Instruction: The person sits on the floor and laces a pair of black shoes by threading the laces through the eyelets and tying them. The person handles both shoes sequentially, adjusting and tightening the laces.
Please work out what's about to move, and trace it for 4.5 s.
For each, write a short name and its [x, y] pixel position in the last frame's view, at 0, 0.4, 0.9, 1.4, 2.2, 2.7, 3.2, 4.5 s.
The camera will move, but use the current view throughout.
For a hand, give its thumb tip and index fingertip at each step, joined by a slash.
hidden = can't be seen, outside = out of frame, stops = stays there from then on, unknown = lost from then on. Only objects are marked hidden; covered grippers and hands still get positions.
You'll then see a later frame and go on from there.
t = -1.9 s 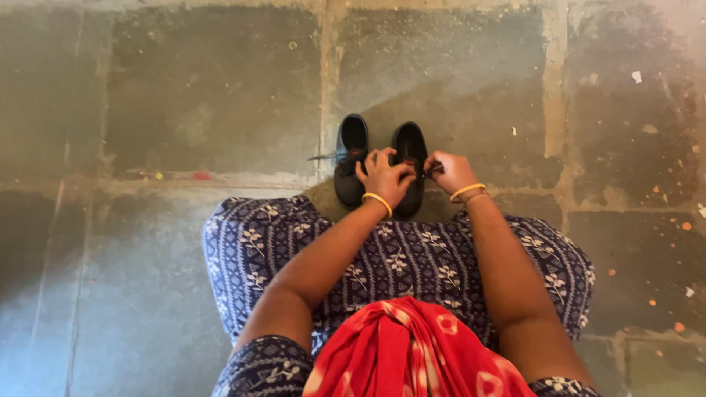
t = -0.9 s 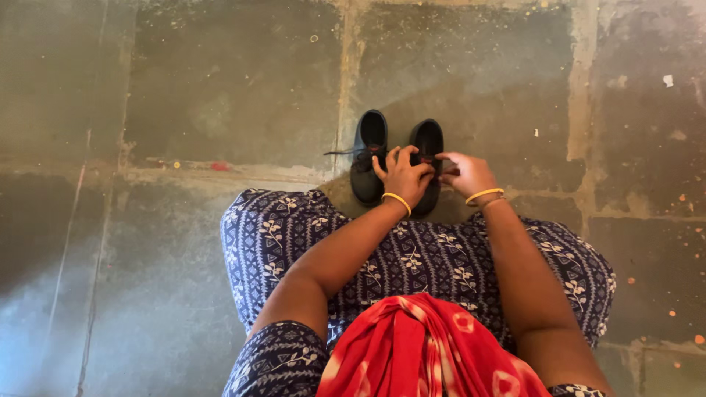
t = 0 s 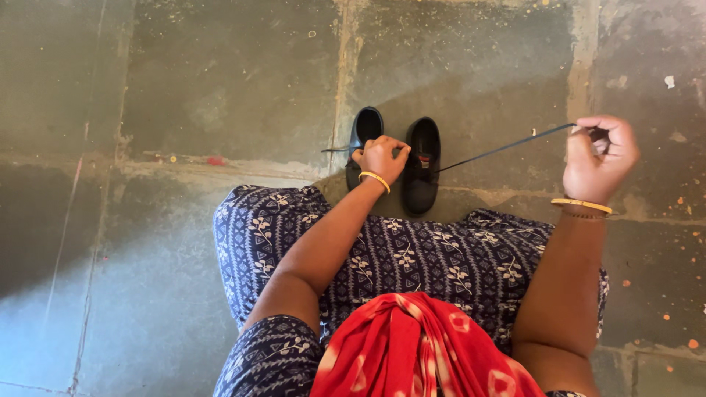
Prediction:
black shoelace: [502, 148] [499, 150] [502, 160] [473, 168] [415, 163] [417, 162] [418, 162] [399, 159]
left hand: [407, 150]/[403, 150] [419, 162]/[423, 151] [403, 162]/[400, 156] [421, 165]/[422, 152] [410, 162]/[409, 154] [413, 161]/[409, 153] [415, 157]/[412, 154] [390, 135]/[391, 128]
right hand: [578, 129]/[585, 125] [569, 131]/[585, 126] [582, 138]/[598, 131] [495, 136]/[498, 125] [421, 169]/[421, 164] [421, 168]/[421, 163] [421, 168]/[421, 164] [447, 162]/[442, 152]

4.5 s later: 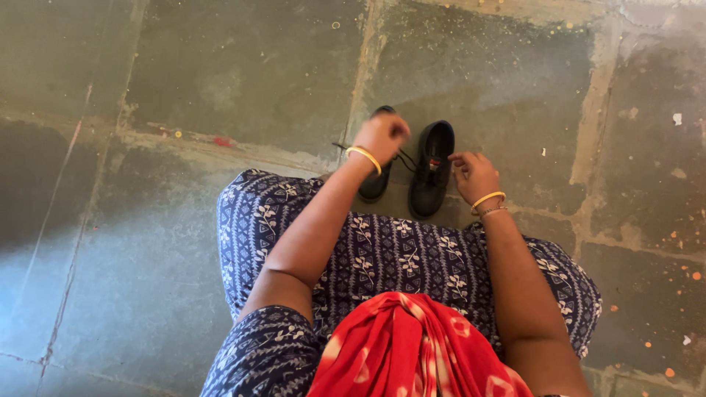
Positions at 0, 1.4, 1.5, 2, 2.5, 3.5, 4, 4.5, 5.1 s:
black shoelace: [408, 161] [405, 182] [411, 179] [410, 172] [427, 166] [436, 165] [440, 166] stops
left hand: [403, 136]/[405, 129] [408, 179]/[413, 170] [407, 188]/[406, 178] [403, 176]/[403, 167] [416, 169]/[428, 154] [428, 162]/[426, 161] stops
right hand: [455, 170]/[452, 160] [443, 183]/[443, 154] [447, 180]/[450, 152] [441, 176]/[448, 160] [430, 177]/[434, 170] [437, 174]/[438, 163] [436, 172]/[438, 162] [435, 172]/[436, 161] [436, 172]/[442, 168]

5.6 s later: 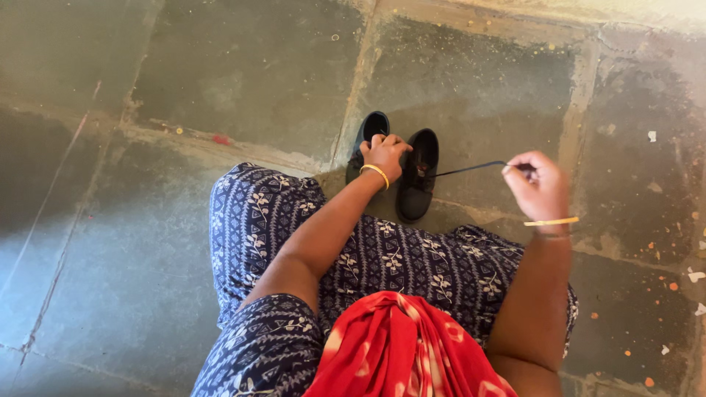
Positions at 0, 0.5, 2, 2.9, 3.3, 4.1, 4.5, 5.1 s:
black shoelace: [474, 168] [485, 164] [453, 169] [424, 177] [436, 162] [433, 184] [436, 186] [428, 186]
left hand: [394, 161]/[410, 151] [400, 168]/[403, 166] [451, 161]/[453, 165] [419, 175]/[414, 169] [428, 174]/[429, 159] [418, 133]/[409, 132] [409, 163]/[410, 155] [415, 184]/[417, 174]
right hand: [508, 170]/[509, 167] [554, 158]/[556, 153] [458, 177]/[456, 172] [430, 183]/[440, 185] [452, 163]/[449, 157] [438, 194]/[440, 189] [449, 187]/[456, 187] [433, 192]/[438, 189]

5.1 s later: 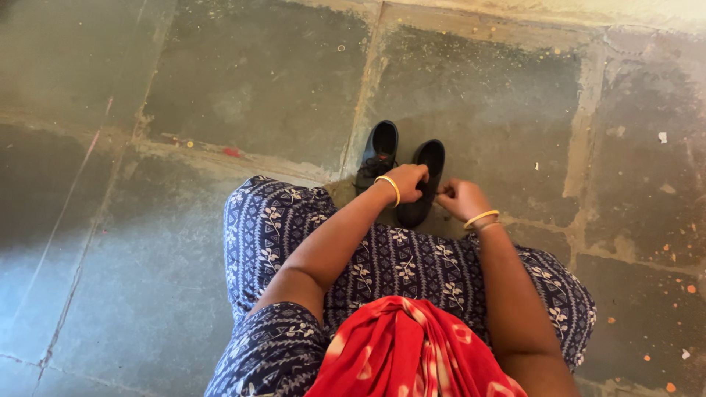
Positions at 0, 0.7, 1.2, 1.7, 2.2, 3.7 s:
black shoelace: [434, 192] [451, 175] [437, 199] [442, 190] [436, 194] [445, 195]
left hand: [420, 190]/[422, 180] [438, 188]/[436, 185] [439, 200]/[437, 199] [436, 193]/[438, 195] [433, 188]/[435, 194] [429, 188]/[434, 191]
right hand: [439, 197]/[444, 194] [462, 166]/[454, 169] [443, 185]/[438, 162] [443, 200]/[448, 194] [444, 197]/[456, 196] [450, 197]/[457, 194]

